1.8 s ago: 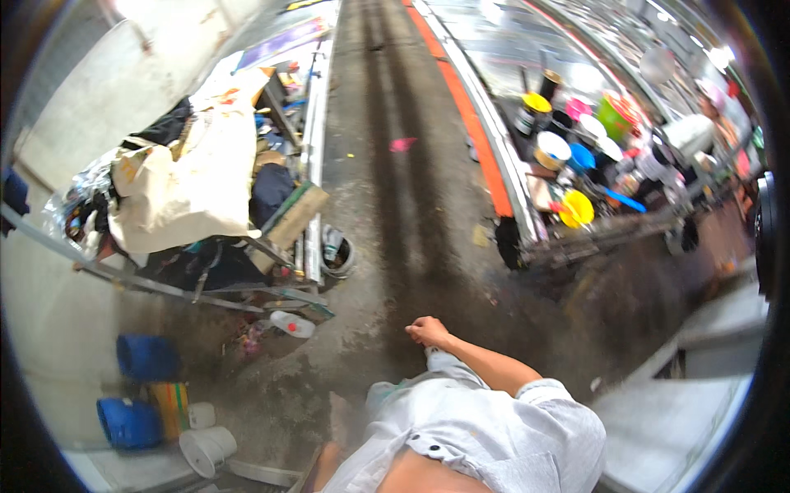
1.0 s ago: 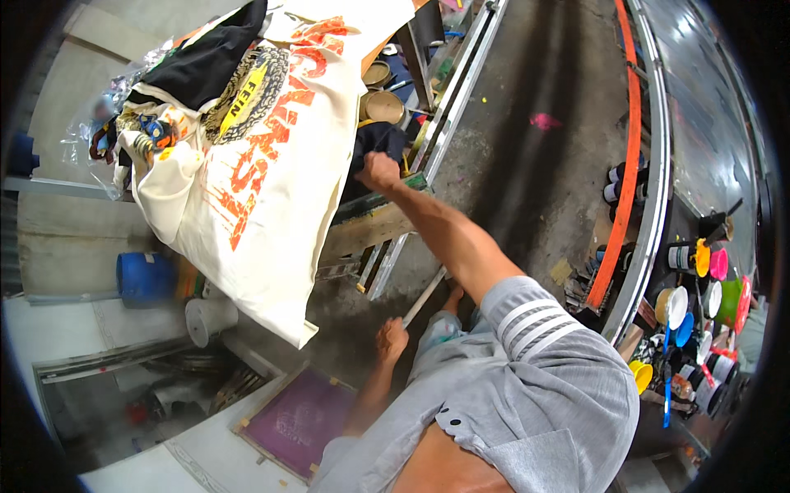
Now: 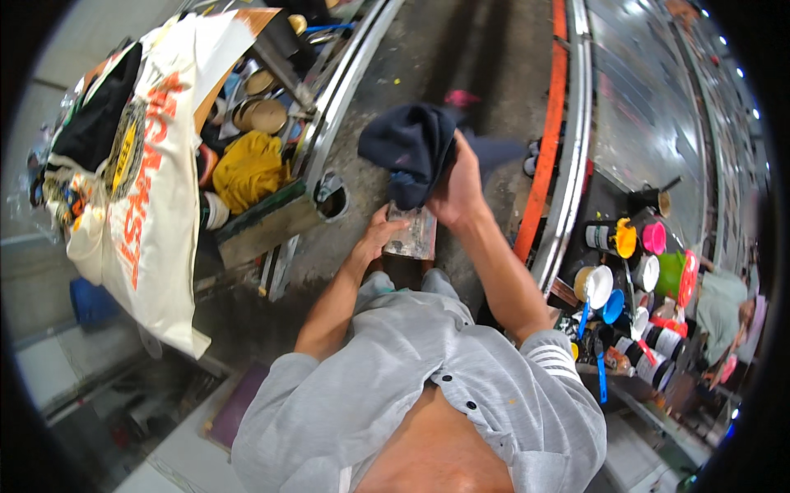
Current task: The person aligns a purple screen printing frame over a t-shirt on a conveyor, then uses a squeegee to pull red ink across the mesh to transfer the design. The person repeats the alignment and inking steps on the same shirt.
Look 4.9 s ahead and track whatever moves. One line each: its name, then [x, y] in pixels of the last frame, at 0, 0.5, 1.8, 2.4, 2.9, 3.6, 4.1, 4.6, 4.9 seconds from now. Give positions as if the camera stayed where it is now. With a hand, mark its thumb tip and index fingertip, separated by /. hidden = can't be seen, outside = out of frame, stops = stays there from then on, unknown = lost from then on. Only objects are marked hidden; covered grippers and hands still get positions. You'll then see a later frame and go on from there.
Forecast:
wooden squeegee: [411, 227] [436, 172] [439, 176] [383, 222] [439, 142] outside outside outside outside
dark navy rag: [413, 148] [473, 108] [529, 70] [343, 139] [264, 184] hidden hidden hidden hidden
left hand: [407, 225]/[407, 212] [410, 233]/[416, 188] [387, 214]/[407, 237] [363, 225]/[355, 243] [408, 154]/[395, 166] [470, 16]/[469, 24] outside outside outside
right hand: [450, 126]/[420, 119] [491, 117]/[516, 113] [552, 25]/[553, 26] [320, 107]/[315, 104] [499, 114]/[492, 119] [512, 11]/[507, 9] outside outside outside

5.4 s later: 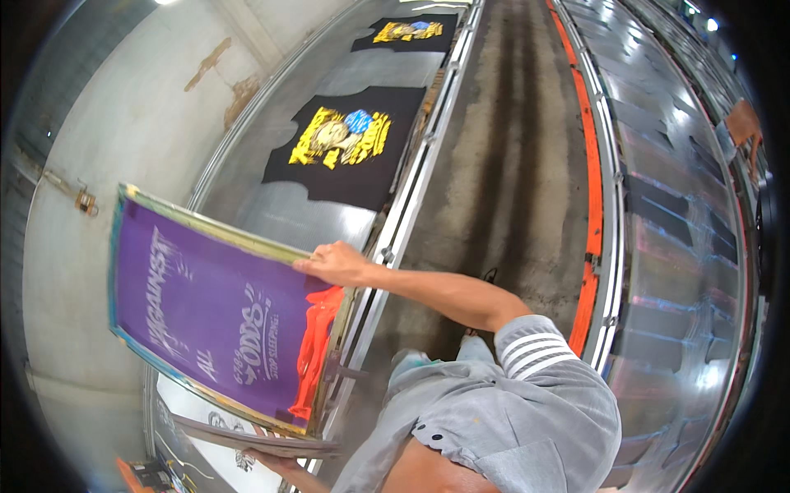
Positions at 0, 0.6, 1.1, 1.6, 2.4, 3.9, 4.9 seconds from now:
wooden squeegee: [253, 440] [277, 187] [225, 130] [276, 103] hidden hidden hidden
purple screen printing frame: [222, 314] [343, 105] [334, 109] [286, 157] hidden hidden hidden
left hand: [240, 454]/[252, 428] [251, 172]/[264, 165] [219, 126]/[222, 140] [267, 80]/[257, 112] unknown
right hand: [296, 268]/[326, 271] [461, 79]/[455, 91] [495, 111]/[476, 121] [476, 57]/[474, 69] [411, 46]/[402, 41] [470, 11]/[470, 17] outside

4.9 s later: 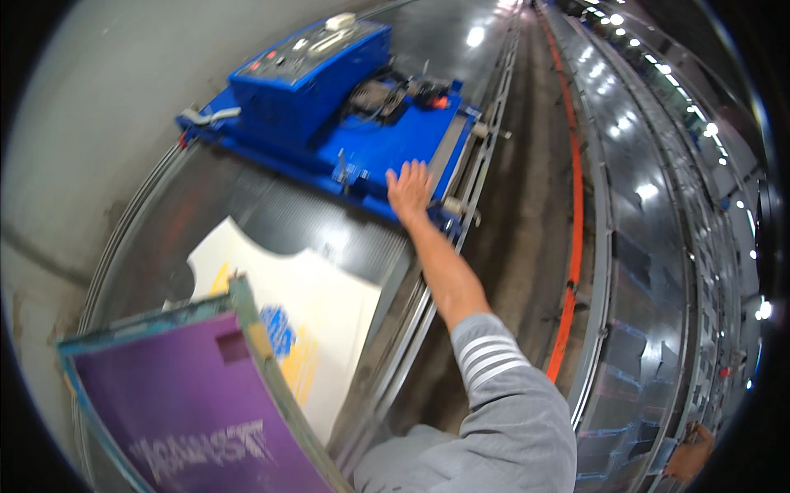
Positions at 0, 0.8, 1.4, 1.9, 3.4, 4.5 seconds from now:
wooden squeegee: hidden hidden hidden hidden [269, 407] [291, 439]
purple screen printing frame: hidden hidden hidden [256, 446] [297, 315] [324, 344]
blue sliding dryer machine: [339, 123] [354, 121] [391, 116] [401, 95] stops
right hand: [389, 175]/[404, 167] [381, 174]/[405, 156] [415, 134]/[435, 125] [430, 239]/[425, 241] [341, 254]/[337, 239] [341, 269]/[339, 253]

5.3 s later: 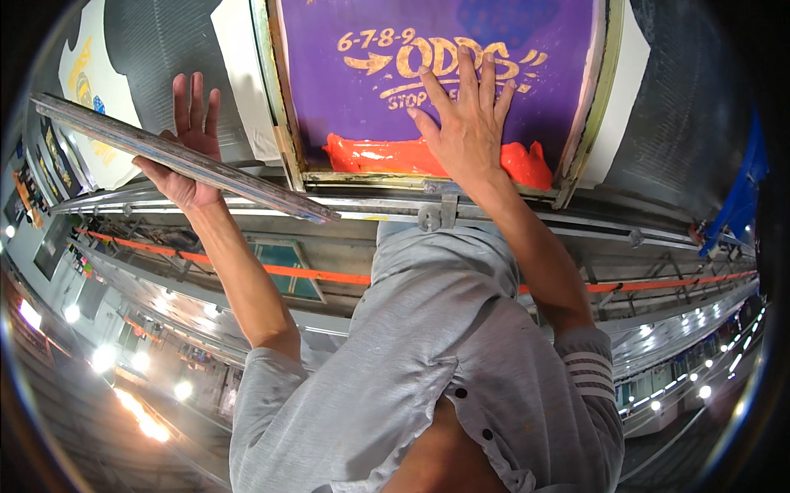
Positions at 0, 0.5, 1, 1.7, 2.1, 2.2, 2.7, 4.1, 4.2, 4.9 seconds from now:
wooden squeegee: [183, 157] [184, 152] [139, 111] outside outside outside outside [134, 22] [132, 23] [195, 180]
left hand: [130, 170]/[162, 137] [128, 161]/[162, 136] [132, 141]/[165, 106] [147, 15]/[197, 11] [158, 11]/[205, 5] [151, 16]/[199, 5] [151, 31]/[187, 24] [154, 52]/[166, 29] [153, 57]/[161, 26] [179, 184]/[200, 183]
right hand: [418, 112]/[429, 73] [412, 111]/[423, 71] [534, 6]/outside outside outside outside outside outside outside [362, 105]/[344, 66]

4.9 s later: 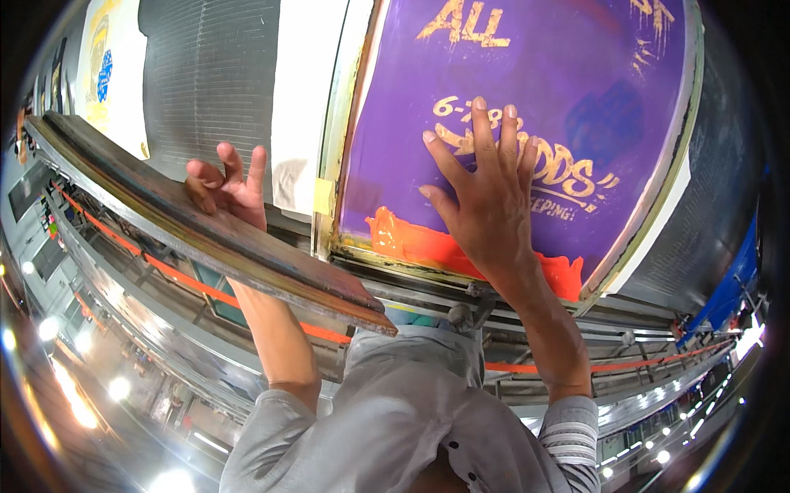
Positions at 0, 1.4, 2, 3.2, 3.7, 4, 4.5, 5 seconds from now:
wooden squeegee: [207, 230] [657, 306] [649, 284] [681, 277] stops
purple screen printing frame: [518, 80] [518, 80] [518, 80] [528, 31] [535, 30] [539, 35] [539, 33] [542, 41]
left hand: [177, 219]/[204, 225] [650, 321]/[638, 296] [579, 104]/[564, 58] [638, 72]/[635, 6] [592, 27]/outside [585, 21]/outside [584, 20]/outside [592, 6]/outside
right hand: [434, 190]/[434, 139] [575, 356]/[586, 337] [595, 356]/[587, 351] [651, 189]/[671, 185] [653, 198]/[670, 189] [652, 208]/[669, 199] [651, 210]/[668, 202] [655, 186]/[669, 184]

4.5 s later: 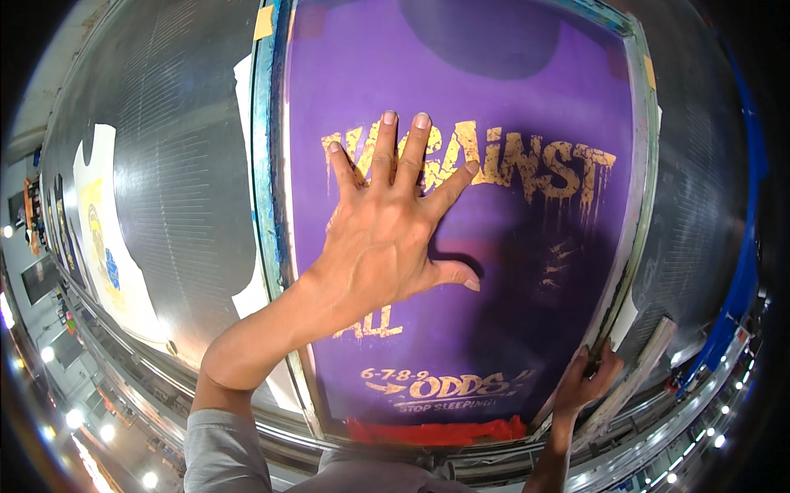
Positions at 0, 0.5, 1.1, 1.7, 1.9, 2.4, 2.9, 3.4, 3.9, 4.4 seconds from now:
purple screen printing frame: [457, 234] [461, 239] [420, 264] hidden hidden hidden hidden hidden hidden hidden
left hand: [471, 279]/[466, 167] [466, 290]/[469, 178] [208, 437]/[189, 417] [226, 395]/[237, 396] [201, 390]/[211, 389] [139, 355]/[144, 353] [116, 330]/[120, 328] [90, 307]/[94, 307] [57, 272]/[59, 270] [49, 239]/[51, 239]
right hand: [587, 354]/[606, 342] [595, 326]/[612, 316] [375, 308]/[410, 307] [87, 266]/[87, 255] [92, 324]/[92, 319] [103, 311]/[106, 305] [80, 309]/[82, 306] [78, 280]/[80, 276] [56, 272]/[57, 270] [54, 253]/[56, 252]

